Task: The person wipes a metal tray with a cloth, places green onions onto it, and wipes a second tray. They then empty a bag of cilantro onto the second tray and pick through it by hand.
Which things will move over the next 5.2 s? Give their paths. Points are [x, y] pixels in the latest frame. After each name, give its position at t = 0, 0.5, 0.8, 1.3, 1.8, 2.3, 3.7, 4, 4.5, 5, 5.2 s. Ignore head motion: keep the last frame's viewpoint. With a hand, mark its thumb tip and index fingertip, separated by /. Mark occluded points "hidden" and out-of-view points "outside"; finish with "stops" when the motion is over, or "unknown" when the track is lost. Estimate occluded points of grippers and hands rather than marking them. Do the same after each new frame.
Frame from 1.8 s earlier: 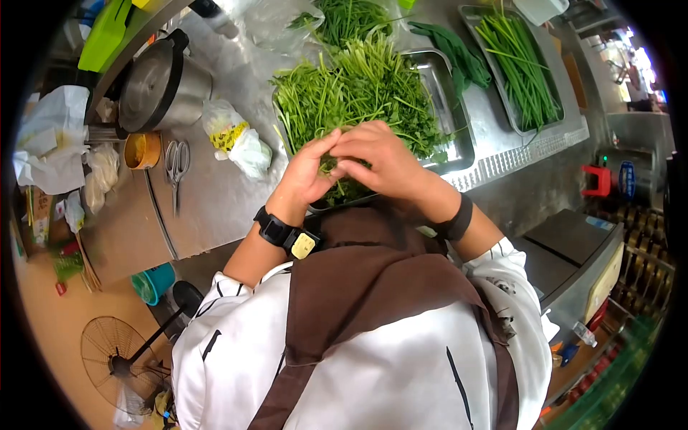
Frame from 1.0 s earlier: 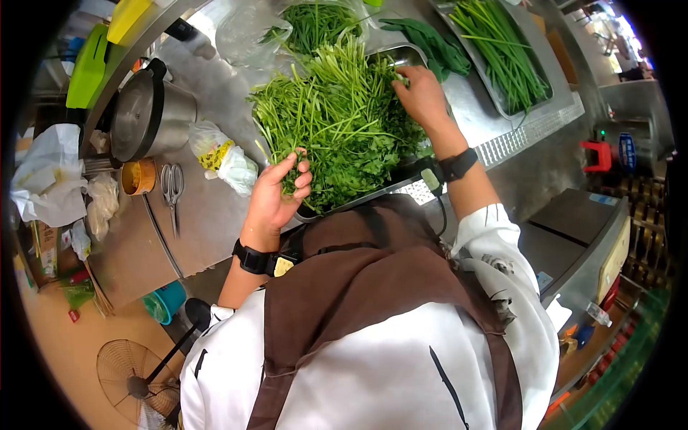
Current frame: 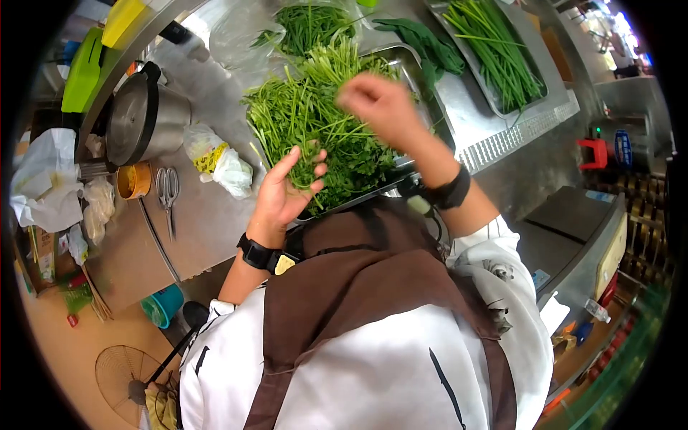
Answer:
small bunch of cilantro sprigs: [304, 168] [290, 175] [286, 175] [314, 180] [297, 175] [298, 175] [315, 172] [310, 175] stops
left hand: [297, 148]/[311, 144] [284, 149]/[293, 151] [281, 145]/[291, 154] [314, 141]/[331, 142] [301, 148]/[311, 145] [301, 148]/[312, 145] [321, 144]/[332, 144] [313, 147]/[326, 146] [303, 146]/[320, 145] [313, 147]/[324, 146] [312, 147]/[323, 144]
right hand: [346, 98]/[344, 95] [373, 111]/[372, 102] [394, 84]/[392, 82] [338, 167]/[336, 165] [401, 117]/[404, 111] [427, 106]/[429, 101] [448, 124]/[446, 118] [406, 119]/[401, 112] [420, 103]/[418, 100] [405, 142]/[407, 140] [427, 137]/[434, 143]

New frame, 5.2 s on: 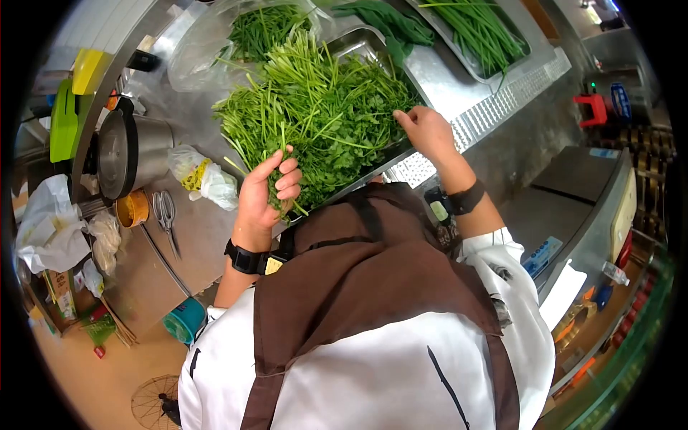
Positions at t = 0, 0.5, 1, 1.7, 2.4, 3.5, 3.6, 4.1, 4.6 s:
small bunch of cilantro sprigs: [276, 183] [275, 180] [278, 183] [301, 169] [257, 164] [184, 203] [189, 206] [243, 201] [159, 237]
left hand: [276, 150]/[287, 146] [274, 149]/[286, 145] [278, 151]/[288, 147] [294, 139]/[306, 133] [241, 146]/[261, 131] [170, 198]/[179, 178] [174, 204]/[181, 189] [221, 169]/[237, 170] [142, 231]/[147, 229]
right hand: [402, 116]/[412, 122] [429, 109]/[430, 112] [423, 124]/[414, 99] [328, 164]/[304, 133] [406, 125]/[413, 124] [304, 147]/[302, 138] [305, 143]/[303, 136] [251, 182]/[245, 176] [296, 161]/[290, 152]

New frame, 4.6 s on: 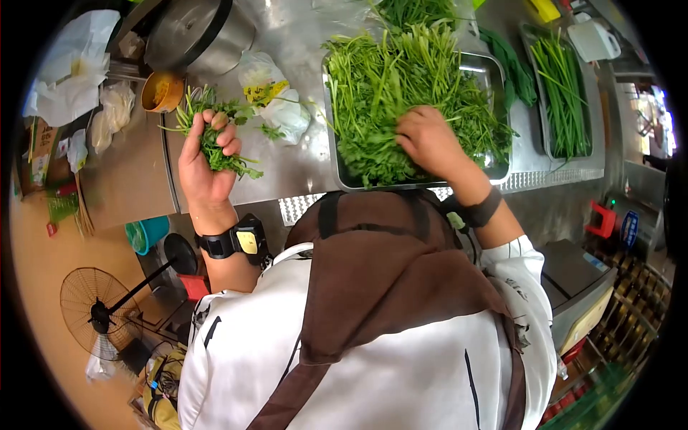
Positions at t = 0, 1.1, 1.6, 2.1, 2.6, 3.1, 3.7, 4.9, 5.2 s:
small bunch of cilantro sprigs: [215, 134] [334, 158] [316, 168] [313, 163] [311, 163] [311, 162] [315, 148] [287, 156] [288, 158]
left hand: [196, 117]/[207, 117] [339, 121]/[356, 132] [324, 142]/[333, 158] [318, 136]/[329, 151] [315, 136]/[325, 149] [314, 138]/[324, 149] [316, 125]/[334, 122] [283, 140]/[296, 142] [287, 141]/[299, 143]
right hand: [401, 137]/[400, 127] [358, 142]/[359, 142] [352, 75]/[357, 69] [390, 64]/[394, 63] [384, 71]/[391, 68] [350, 78]/[363, 73] [365, 76]/[367, 73] [351, 39]/[348, 34] [351, 75]/[351, 69]

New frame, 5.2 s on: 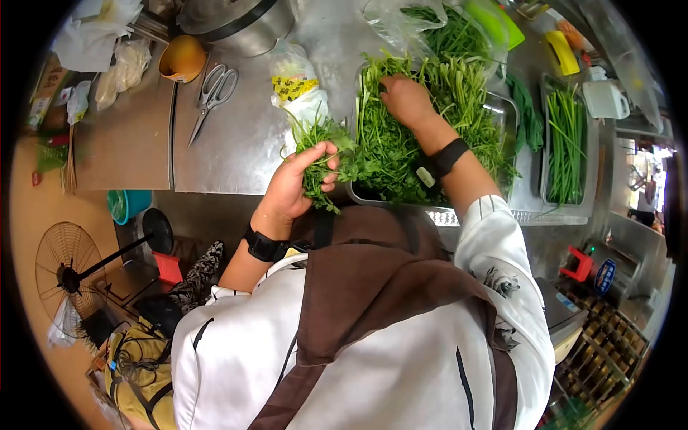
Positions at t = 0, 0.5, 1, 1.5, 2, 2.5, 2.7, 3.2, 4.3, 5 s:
small bunch of cilantro sprigs: [318, 159] [325, 167] [317, 168] [296, 181] [291, 177] [293, 177] [289, 176] [356, 171] [403, 170] [446, 187]
left hand: [321, 141]/[332, 146] [328, 148]/[345, 149] [317, 152]/[324, 149] [292, 164]/[305, 160] [284, 160]/[296, 157] [290, 158]/[301, 156] [284, 158]/[295, 154] [363, 147]/[374, 154] [411, 158]/[414, 159] [461, 171]/[464, 174]
right hand: [384, 90]/[385, 84] [401, 95]/[403, 93] [377, 129]/[374, 118] [385, 79]/[382, 80] [427, 81]/[423, 73] [367, 130]/[373, 125] [387, 109]/[390, 107] [390, 150]/[396, 151] [479, 184]/[483, 172] [498, 190]/[500, 187]

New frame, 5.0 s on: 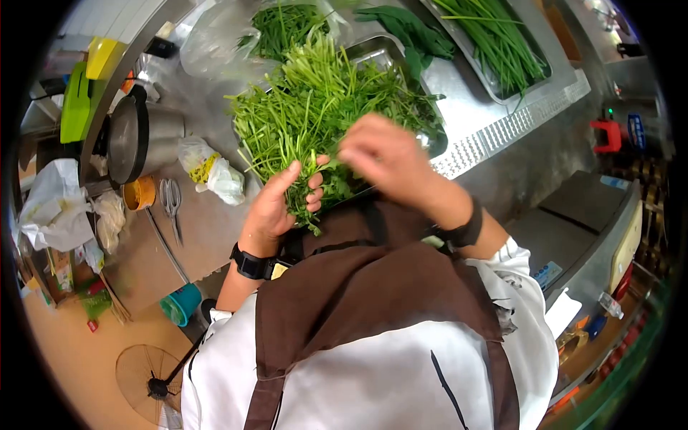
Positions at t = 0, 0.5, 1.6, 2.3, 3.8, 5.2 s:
small bunch of cilantro sprigs: [301, 188] [280, 191] [270, 195] [249, 201] [276, 206] [177, 219]
left hand: [302, 166]/[322, 160] [279, 176]/[287, 164] [257, 166]/[281, 159] [237, 174]/[244, 177] [270, 170]/[281, 178] [167, 207]/[173, 211]
right hand: [348, 155]/[351, 150] [429, 101]/[432, 83] [357, 92]/[359, 90] [340, 131]/[342, 121] [280, 136]/[271, 118] [275, 98]/[281, 87]

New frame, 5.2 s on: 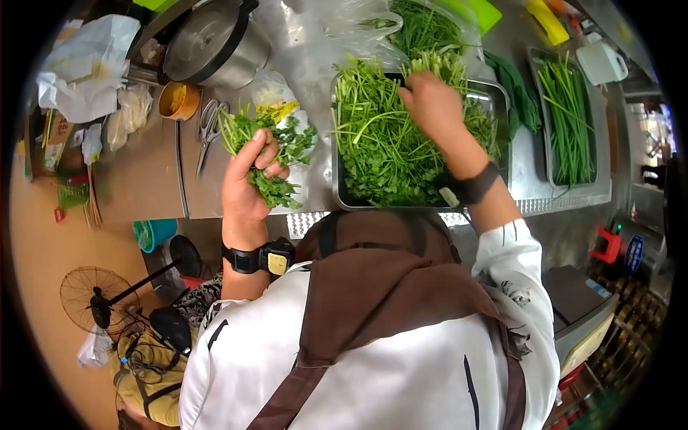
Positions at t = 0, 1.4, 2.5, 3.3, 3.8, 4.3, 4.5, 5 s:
small bunch of cilantro sprigs: [263, 150] [308, 174] [339, 175] [285, 186] [308, 181] [301, 185] [298, 186] [306, 184]
left hand: [258, 131]/[263, 139] [315, 158]/[325, 159] [341, 137]/[357, 141] [287, 171]/[298, 172] [312, 164]/[322, 164] unknown
right hand: [406, 88]/[415, 81] [361, 135]/[360, 128] [356, 166]/[354, 158] [382, 85]/[388, 81] [411, 90]/[416, 86] [383, 93]/[378, 87] [383, 97]/[382, 92] [407, 75]/[407, 75]

